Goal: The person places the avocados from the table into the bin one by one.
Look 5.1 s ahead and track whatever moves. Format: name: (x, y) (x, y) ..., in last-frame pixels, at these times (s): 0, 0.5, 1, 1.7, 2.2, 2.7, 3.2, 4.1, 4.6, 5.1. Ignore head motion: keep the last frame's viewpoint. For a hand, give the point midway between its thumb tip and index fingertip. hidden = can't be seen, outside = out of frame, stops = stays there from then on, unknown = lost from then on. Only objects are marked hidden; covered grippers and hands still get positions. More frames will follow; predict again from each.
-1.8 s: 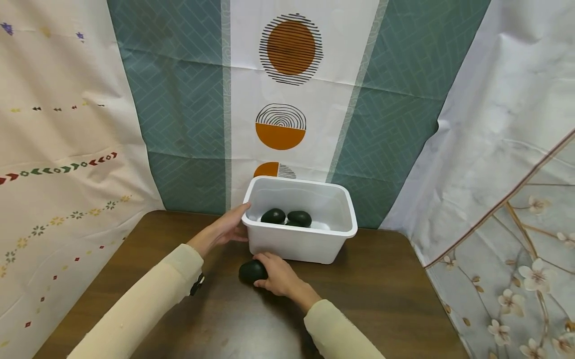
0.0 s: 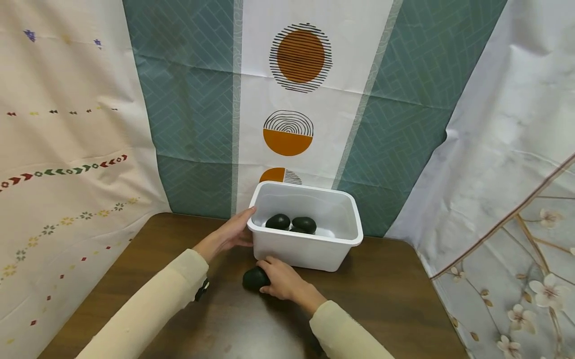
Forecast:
dark green avocado: (256, 279) (256, 273) (257, 268) (259, 257) (264, 251) (268, 245) (273, 235) (288, 217) (299, 202) (308, 198)
right hand: (255, 278) (254, 275) (255, 270) (258, 258) (262, 252) (266, 245) (273, 236) (287, 218) (297, 204) (307, 200)

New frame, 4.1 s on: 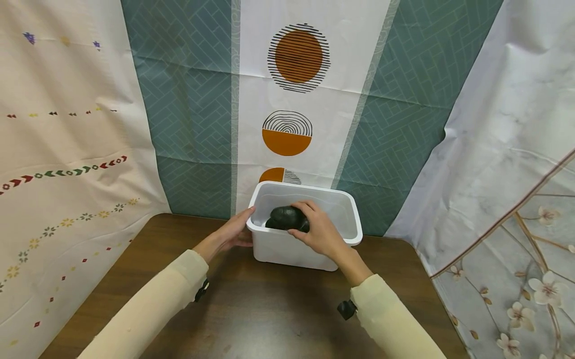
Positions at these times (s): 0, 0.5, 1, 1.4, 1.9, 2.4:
dark green avocado: (287, 216) (298, 202) (307, 198) (317, 195) stops
right hand: (286, 218) (296, 204) (306, 199) (316, 197) stops

